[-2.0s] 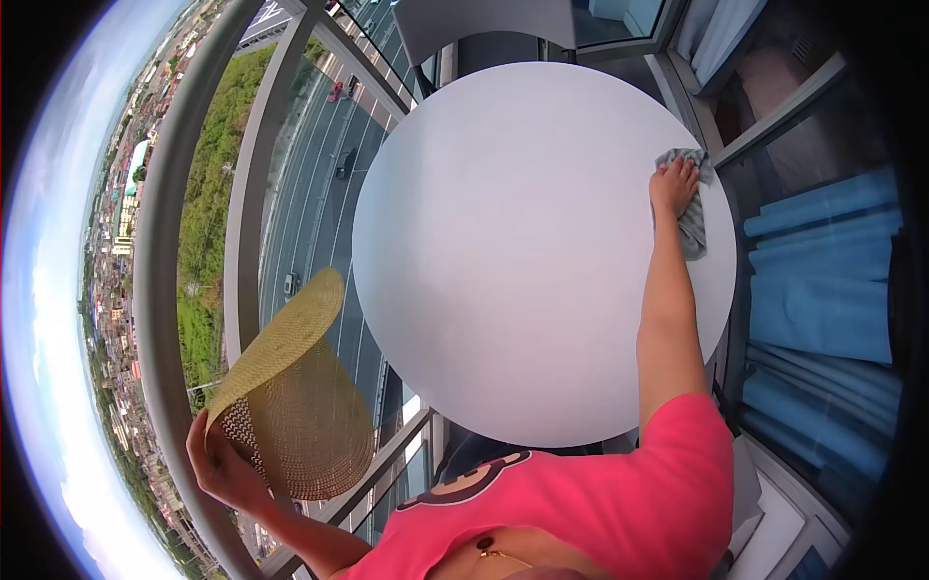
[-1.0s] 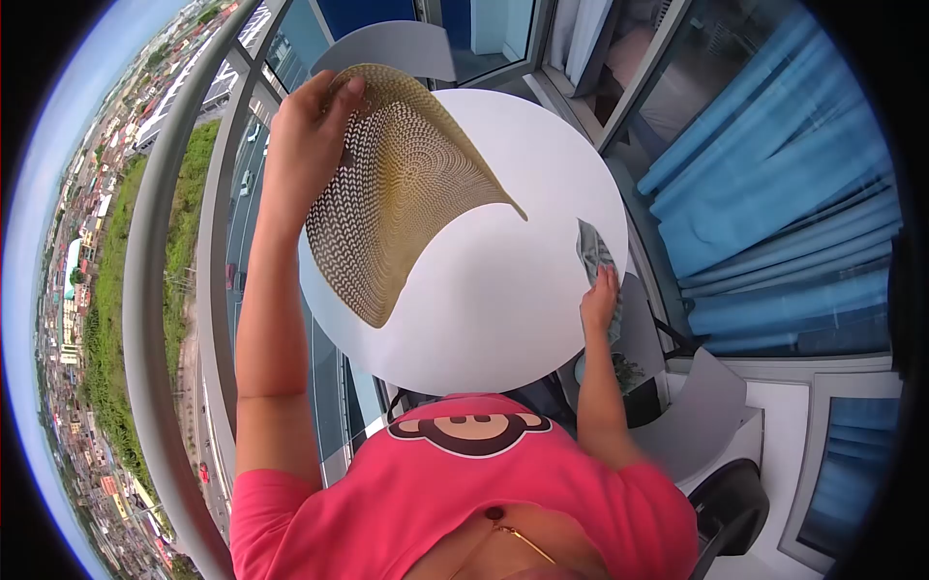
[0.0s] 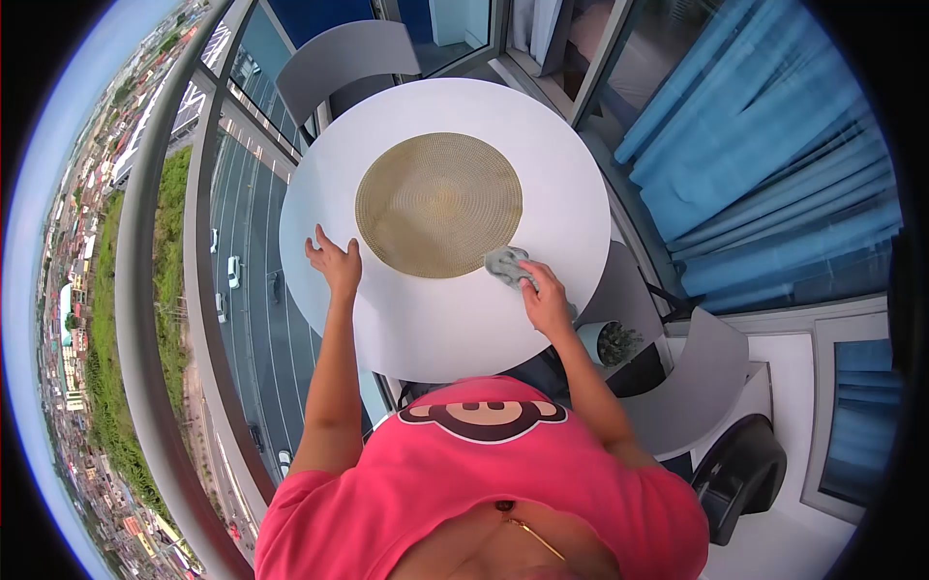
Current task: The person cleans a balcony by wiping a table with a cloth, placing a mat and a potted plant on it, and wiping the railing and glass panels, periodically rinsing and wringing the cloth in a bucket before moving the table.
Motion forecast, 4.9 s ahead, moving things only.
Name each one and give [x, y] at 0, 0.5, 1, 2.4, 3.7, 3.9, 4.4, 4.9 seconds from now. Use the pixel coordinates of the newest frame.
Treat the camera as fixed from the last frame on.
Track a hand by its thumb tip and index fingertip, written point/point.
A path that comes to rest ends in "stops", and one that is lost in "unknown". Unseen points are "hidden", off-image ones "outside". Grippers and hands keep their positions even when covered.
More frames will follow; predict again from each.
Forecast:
gray striped cloth: [512, 270] [599, 197] [498, 297] [329, 307] [527, 262] [459, 335] outside [177, 175]
small plant in a white pot: [608, 344] [608, 344] [608, 344] [519, 186] [397, 221] stops
left hand: [352, 243]/[314, 226] [333, 315]/[311, 297] [519, 350]/[524, 311] [345, 311]/[325, 296] [356, 498]/[323, 479] [343, 546]/[318, 533] [332, 540]/[314, 529] outside
right hand: [522, 283]/[520, 264] [590, 223]/[600, 208] [550, 302]/[552, 297] [546, 223]/[549, 218] [530, 271]/[525, 254] [467, 325]/[453, 315] outside [162, 158]/[177, 157]

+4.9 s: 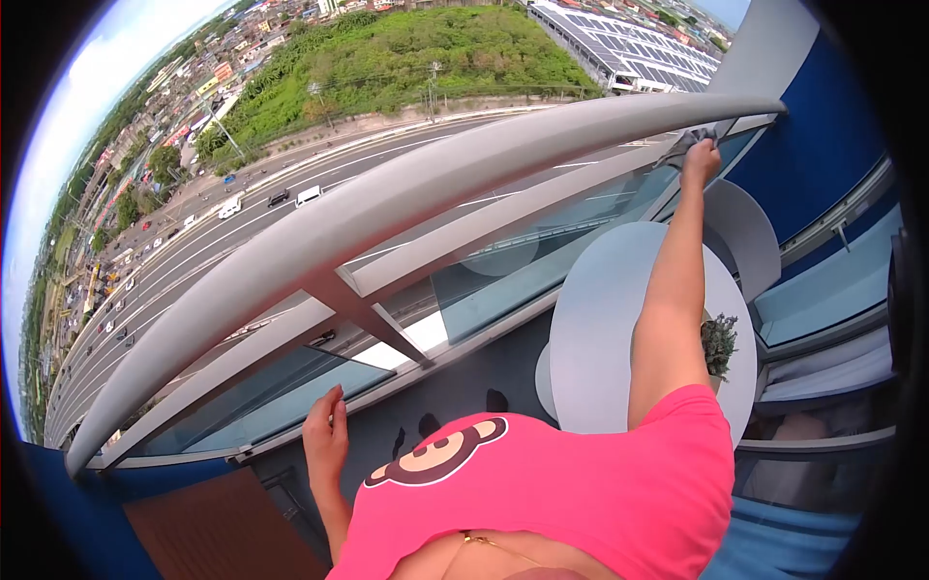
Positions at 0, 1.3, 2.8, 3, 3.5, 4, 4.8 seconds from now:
gray striped cloth: [691, 145] [382, 273] [168, 362] [288, 305] [136, 426] [124, 412] [100, 444]
left hand: [340, 402]/[338, 389] [364, 403]/[360, 387] [133, 326]/[135, 322] [320, 208]/[302, 207] [100, 406]/[100, 395] [98, 387]/[103, 391] [81, 430]/[80, 417]
right hand: [708, 135]/[700, 142] [378, 301]/[367, 286] [691, 233]/[670, 219] [565, 146]/[537, 133] [362, 177]/[369, 159] [380, 165]/[381, 148] [169, 279]/[205, 237]

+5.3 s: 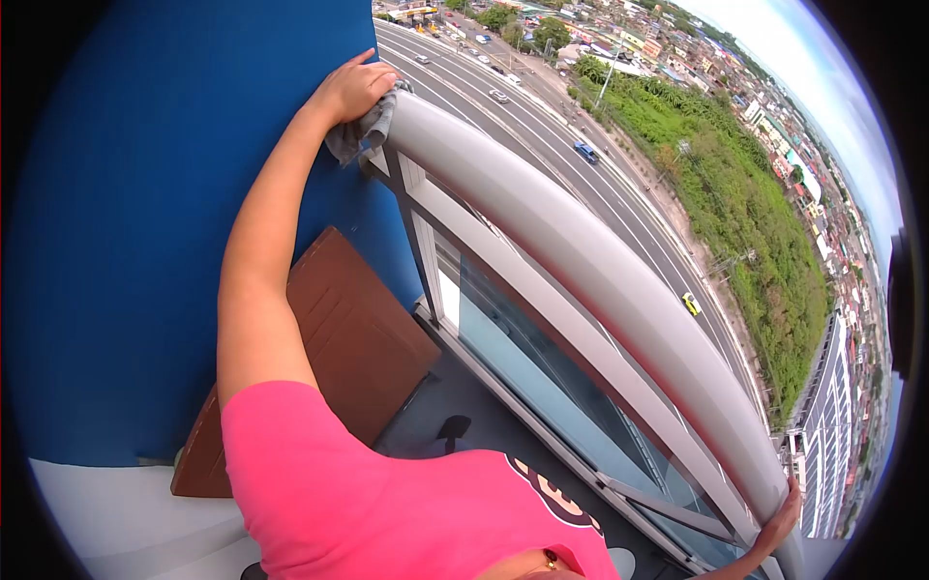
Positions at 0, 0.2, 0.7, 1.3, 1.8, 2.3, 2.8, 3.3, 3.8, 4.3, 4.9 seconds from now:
gray striped cloth: [364, 130] [375, 127] [348, 211] [453, 146] [395, 103] [701, 429] [672, 545] [710, 413] [583, 248] [708, 416] [757, 566]
left hand: [392, 78]/[399, 78] [393, 79]/[398, 76] [332, 150]/[321, 161] [488, 140]/[495, 122] [418, 93]/[420, 85] [735, 488]/[740, 484] [639, 537]/[685, 537] [711, 366]/[725, 340] [414, 260]/[427, 215] [536, 308]/[560, 283] [475, 312]/[493, 297]
right hand: [795, 492]/[792, 480] [792, 492]/[790, 482] [790, 489]/[792, 480] [793, 489]/[792, 479] [791, 488]/[791, 479] [741, 535]/[757, 517] [700, 558]/[711, 535] [750, 409]/[791, 393] [518, 216]/[537, 171] [681, 415]/[725, 368] [756, 557]/[771, 561]

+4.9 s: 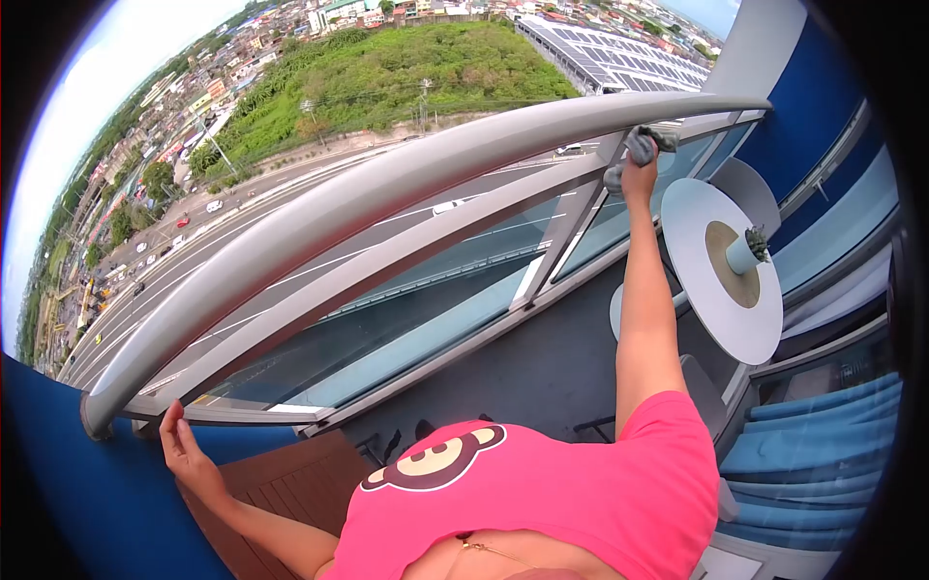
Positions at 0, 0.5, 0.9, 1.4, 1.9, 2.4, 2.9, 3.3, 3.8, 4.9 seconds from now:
gray striped cloth: [639, 151] [515, 201] [587, 163] [397, 261] [453, 232] [215, 368] [186, 388] [189, 413] [134, 453] [136, 420]
left hand: [176, 421]/[175, 403] [214, 374]/[217, 358] [226, 448]/[225, 435] [216, 394]/[218, 381] [208, 489]/[208, 482] [204, 504]/[204, 498] [205, 489]/[205, 482] [230, 472]/[241, 456] [134, 454]/[137, 439] [134, 397]/[126, 402]
right hand: [625, 152]/[640, 131] [497, 211]/[510, 182] [566, 167]/[576, 151] [398, 264]/[375, 246] [438, 263]/[426, 220] [212, 400]/[195, 367] [166, 406]/[150, 394] [209, 436]/[197, 442] [236, 467]/[223, 450] [309, 407]/[309, 393]

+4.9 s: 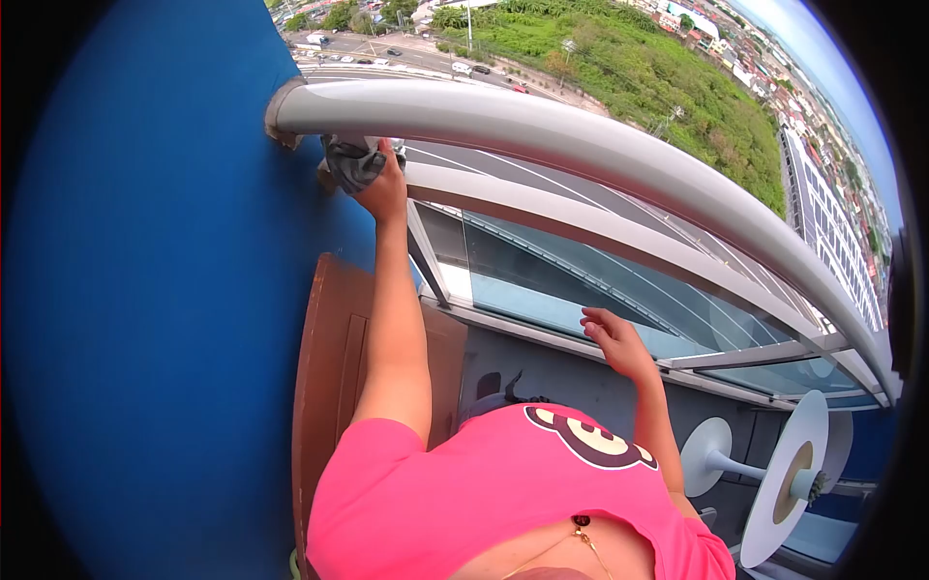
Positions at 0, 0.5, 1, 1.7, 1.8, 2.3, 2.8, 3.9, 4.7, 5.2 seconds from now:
gray striped cloth: [354, 162] [340, 162] [366, 166] [548, 283] [495, 248] [718, 284] [715, 285] [807, 301] [749, 301] [747, 335]
left hand: [384, 140]/[359, 135] [353, 150]/[352, 144] [407, 150]/[380, 141] [559, 282]/[561, 259] [495, 228]/[485, 218] [715, 311]/[717, 298] [698, 310]/[693, 289] [743, 285]/[744, 277] [738, 283]/[730, 257] [742, 317]/[729, 270]
right hand: [589, 327]/[586, 313] [614, 335]/[611, 323] [616, 340]/[613, 327] [616, 341]/[615, 326] [629, 348]/[628, 334] [725, 359]/[714, 333] [720, 288]/[731, 275] [800, 295]/[818, 298] [719, 302]/[744, 287] [749, 320]/[746, 311]

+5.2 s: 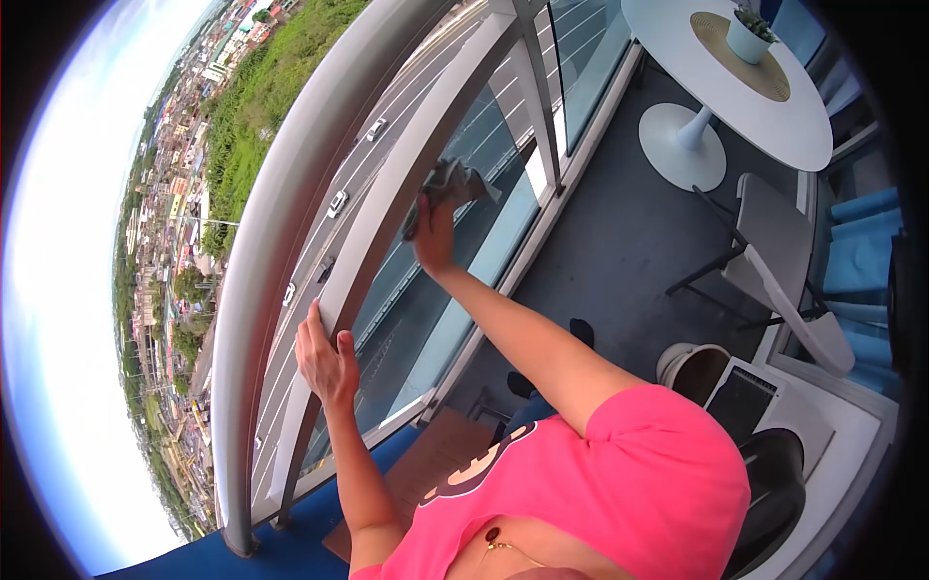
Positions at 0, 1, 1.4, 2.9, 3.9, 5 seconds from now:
gray striped cloth: [450, 191] [502, 371] [679, 399] [697, 384] [692, 387] [705, 402]
left hand: [346, 328]/[314, 301] [336, 329]/[312, 300] [389, 316]/[351, 280] [710, 377]/[711, 369] [715, 384]/[705, 371] [704, 403]/[706, 406]
right hand: [421, 199]/[416, 192] [507, 356]/[514, 350] [682, 403]/[690, 400] [690, 389]/[693, 395] [702, 392]/[700, 393] [721, 402]/[725, 389]

